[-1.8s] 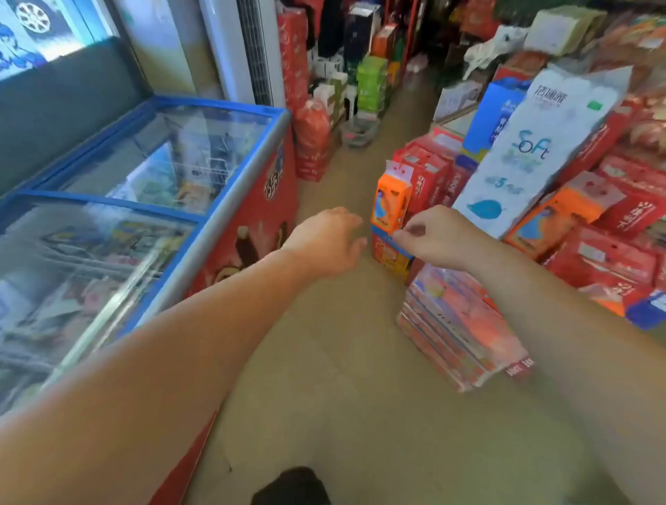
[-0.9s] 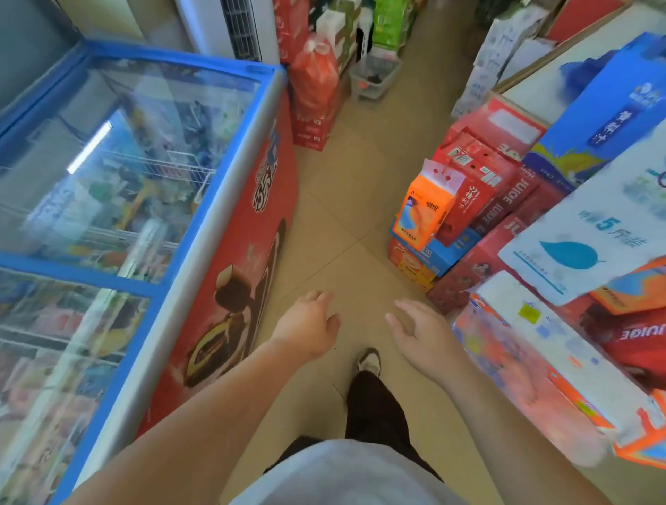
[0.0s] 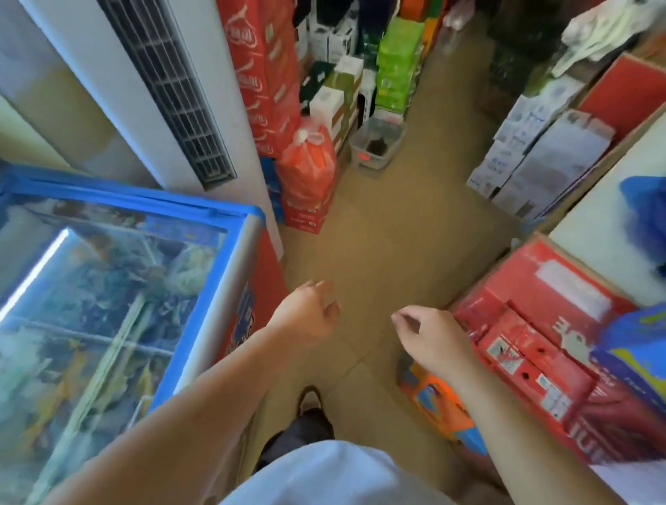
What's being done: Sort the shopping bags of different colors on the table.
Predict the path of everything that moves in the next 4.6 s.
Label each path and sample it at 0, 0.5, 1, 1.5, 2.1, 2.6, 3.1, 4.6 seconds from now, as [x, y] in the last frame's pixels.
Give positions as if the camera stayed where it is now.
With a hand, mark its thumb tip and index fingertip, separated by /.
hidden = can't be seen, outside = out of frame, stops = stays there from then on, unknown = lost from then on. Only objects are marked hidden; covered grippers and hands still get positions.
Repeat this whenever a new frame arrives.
purple tote bag: [653, 227] [653, 227] [653, 227] [653, 227] [653, 227] [653, 227] outside outside
left hand: [337, 302]/[331, 282] [395, 182]/[391, 172] [448, 98]/[444, 95] [538, 69]/[531, 74] [665, 70]/outside outside outside outside
right hand: [394, 315]/[397, 326] [442, 195]/[448, 206] [492, 115]/[494, 122] [575, 79]/[573, 88] outside outside outside outside

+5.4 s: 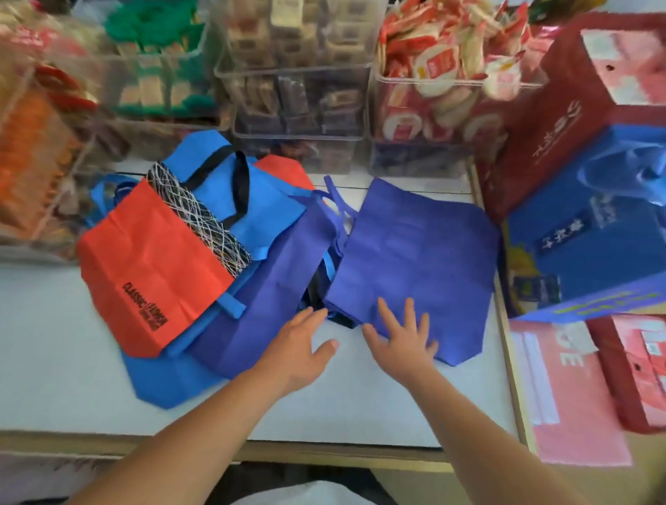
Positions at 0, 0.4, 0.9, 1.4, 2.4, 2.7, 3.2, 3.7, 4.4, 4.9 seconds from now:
purple tote bag: [416, 266] [420, 248] stops
red tote bag with patterned trim: [161, 266] [161, 266] [161, 266] [133, 268] [369, 432] [341, 394] stops
blue tote bag: [239, 193] [239, 193] [239, 193] [239, 193] [239, 193] [239, 193] [209, 243] [142, 300] [64, 352] [44, 368]
left hand: [335, 338]/[322, 305] [271, 341]/[263, 318] [151, 341]/[148, 333] [133, 328]/[114, 307] [276, 449]/[278, 407] [158, 374]/[156, 361] [150, 324]/[150, 331] [22, 416]/[27, 427] outside [97, 398]/[105, 384]
right hand: [367, 326]/[382, 300] [387, 304]/[388, 295] [218, 301]/[224, 276] [184, 259]/[201, 231] [300, 431]/[315, 401] [261, 377]/[280, 357] [195, 334]/[213, 305] [140, 363]/[162, 333] [42, 381]/[77, 350] [116, 363]/[124, 369]

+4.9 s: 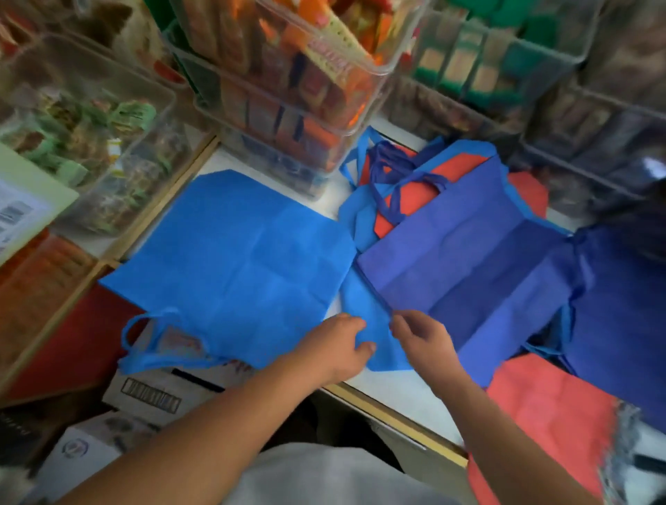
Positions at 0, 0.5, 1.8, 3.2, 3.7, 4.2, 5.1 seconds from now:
purple tote bag: [473, 266] [449, 266] [645, 357] [656, 335] stops
red tote bag with patterned trim: [421, 193] [421, 193] [421, 193] [563, 449] [620, 491] [588, 445] [588, 445]
blue tote bag: [463, 151] [463, 151] [463, 151] [463, 151] [463, 151] [463, 151] [437, 287]
left hand: [372, 343]/[360, 327] [455, 383]/[448, 345] [527, 359]/[516, 329] [544, 451]/[525, 422] [528, 455]/[523, 429] [451, 343]/[439, 321] [396, 332]/[399, 328]
right hand: [397, 322]/[394, 328] [513, 346]/[531, 342] [606, 378]/[619, 361] outside [539, 459]/[530, 441] [486, 338]/[488, 324] [523, 393]/[517, 357]

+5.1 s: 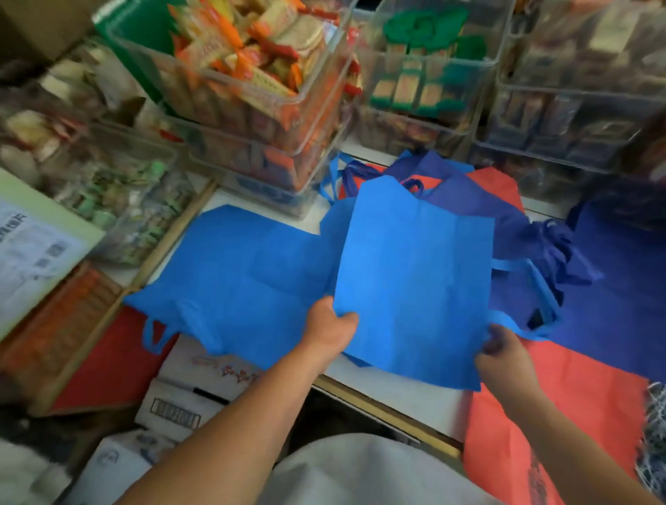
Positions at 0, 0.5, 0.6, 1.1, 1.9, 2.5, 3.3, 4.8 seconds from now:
blue tote bag: [239, 286] [239, 286] [239, 286] [239, 286] [199, 251] [157, 239] [157, 239] hidden
blue tote bag: [414, 283] [361, 280] [355, 283] [298, 294] [284, 289] [248, 297] [229, 293] [244, 288]
purple tote bag: [510, 250] [510, 250] [510, 250] [510, 250] [510, 250] [510, 250] [510, 250] [446, 271]
left hand: [351, 316]/[356, 314] [269, 317]/[269, 315] [257, 316]/[256, 317] [193, 310]/[184, 306] [171, 324]/[166, 320] [225, 342]/[225, 332] [254, 355]/[237, 331] [369, 287]/[352, 273]
right hand: [485, 364]/[477, 331] [385, 338]/[398, 318] [368, 341]/[380, 325] [299, 337]/[311, 315] [234, 332]/[248, 315] [277, 301]/[292, 283] [286, 340]/[301, 333] [472, 373]/[473, 363]

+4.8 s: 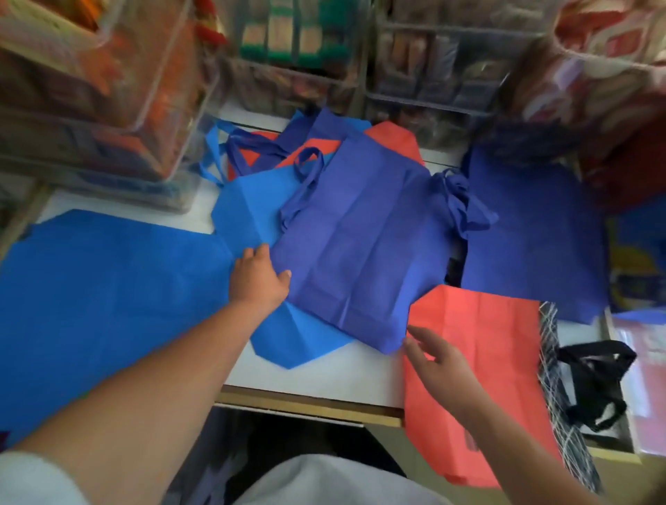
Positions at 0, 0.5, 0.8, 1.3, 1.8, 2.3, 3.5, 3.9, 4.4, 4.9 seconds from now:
purple tote bag: [364, 239] [327, 222] [298, 233] [458, 229] [531, 232] stops
blue tote bag: [281, 312] [281, 312] [281, 312] [281, 312] [281, 312] [343, 240] [308, 250] [177, 289] [172, 285] [117, 287]
left hand: [287, 275]/[265, 262] [226, 264]/[219, 286] [224, 290]/[224, 302] [382, 260]/[379, 266] [460, 317]/[453, 304] [296, 327]/[264, 327] [263, 299]/[255, 304] [74, 309]/[8, 266] [193, 413]/[179, 378] [45, 413]/[50, 394]
right hand: [404, 341]/[404, 329] [367, 307]/[383, 288] [356, 293]/[369, 269] [570, 290]/[584, 265] [509, 314]/[516, 298] [410, 324]/[406, 301] [381, 303]/[383, 283] [242, 352]/[241, 331] [277, 295]/[287, 270] [215, 320]/[232, 293]

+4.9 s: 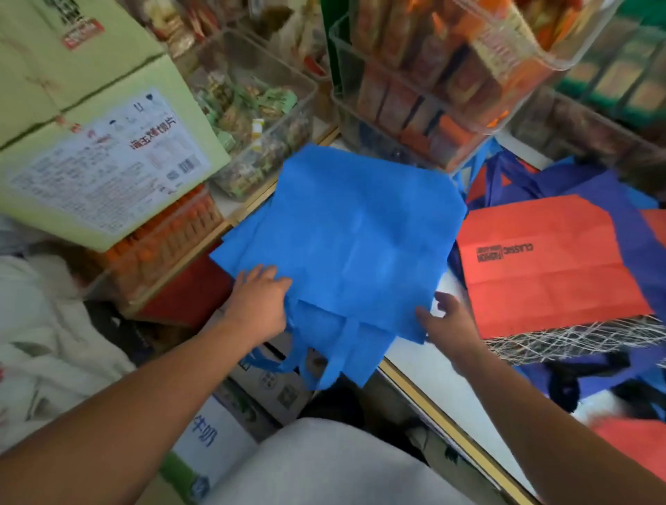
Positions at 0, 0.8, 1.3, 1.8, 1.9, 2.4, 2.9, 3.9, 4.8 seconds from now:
blue tote bag: [354, 239] [306, 240] stops
red tote bag with patterned trim: [552, 276] [517, 269] [509, 273] [574, 411] [576, 419] [580, 424] [619, 485] outside outside
purple tote bag: [630, 224] [630, 224] [630, 224] [630, 224] [630, 224] [630, 224] [630, 224] [552, 271] outside
left hand: [283, 304]/[284, 291] [489, 334]/[472, 336] [512, 345]/[510, 349] outside outside [542, 401]/[511, 354] [550, 438]/[533, 411] [526, 312]/[528, 313] outside
right hand: [418, 310]/[433, 294] [575, 424]/[576, 414] [596, 477]/[587, 459] outside outside outside outside/[595, 483] outside outside

